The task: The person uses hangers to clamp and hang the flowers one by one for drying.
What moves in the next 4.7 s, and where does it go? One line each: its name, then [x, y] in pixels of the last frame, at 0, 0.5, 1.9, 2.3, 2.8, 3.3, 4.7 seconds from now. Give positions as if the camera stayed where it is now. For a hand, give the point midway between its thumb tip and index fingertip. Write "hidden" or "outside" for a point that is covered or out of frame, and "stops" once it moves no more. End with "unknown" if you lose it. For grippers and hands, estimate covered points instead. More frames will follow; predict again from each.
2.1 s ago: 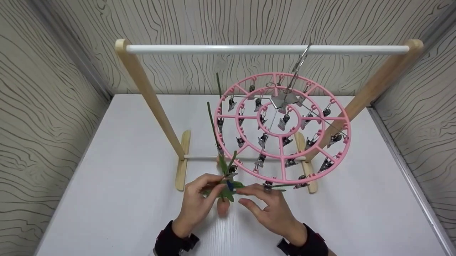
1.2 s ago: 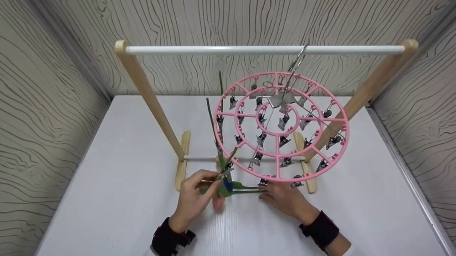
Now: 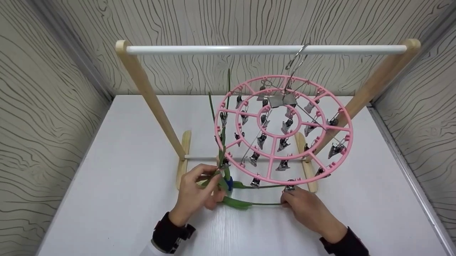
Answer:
pink tulip with green stem: [219, 171] [225, 172] [222, 161] stops
pink tulip with green stem: [251, 204] [253, 214] [243, 215] [238, 213] [232, 208] [237, 193] [244, 185]
left hand: [226, 179] [229, 183] [244, 219] [234, 219] [231, 217] [239, 207] [251, 198]
right hand: [288, 209] [298, 220] [286, 224] [285, 221] [278, 203] [260, 189] [260, 187]

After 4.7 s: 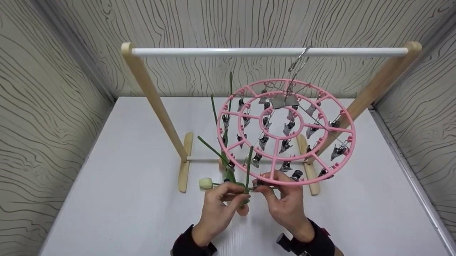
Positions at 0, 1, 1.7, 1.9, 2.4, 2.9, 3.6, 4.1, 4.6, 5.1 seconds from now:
pink tulip with green stem: [247, 185] [249, 184] [242, 183] [239, 181] [235, 176] [233, 174] [233, 174] [233, 174] [234, 175] [240, 177]
cream-white tulip with green stem: [257, 188] [257, 188] [257, 188] [257, 188] [257, 188] [257, 188] [267, 195] [286, 202] [297, 213] [291, 218]
left hand: [253, 199] [256, 200] [248, 198] [245, 197] [241, 193] [238, 192] [238, 192] [239, 190] [242, 191] [244, 198]
right hand: [263, 188] [259, 187] [258, 194] [256, 201] [263, 203] [265, 197] [283, 199] [307, 209] [318, 218] [314, 224]

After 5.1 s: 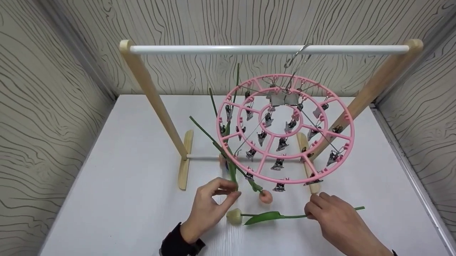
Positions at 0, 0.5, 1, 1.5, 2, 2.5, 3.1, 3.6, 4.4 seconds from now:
cream-white tulip with green stem: [292, 217] [282, 218] [274, 218] [265, 213] [256, 211] [258, 202] [265, 198] [266, 196] [268, 194]
left hand: [245, 196] [267, 224] [266, 226] [257, 223] [256, 222] [265, 211] [271, 206] stops
right hand: [315, 222] [304, 224] [295, 224] [287, 229] [295, 209] [286, 191] [282, 192] stops

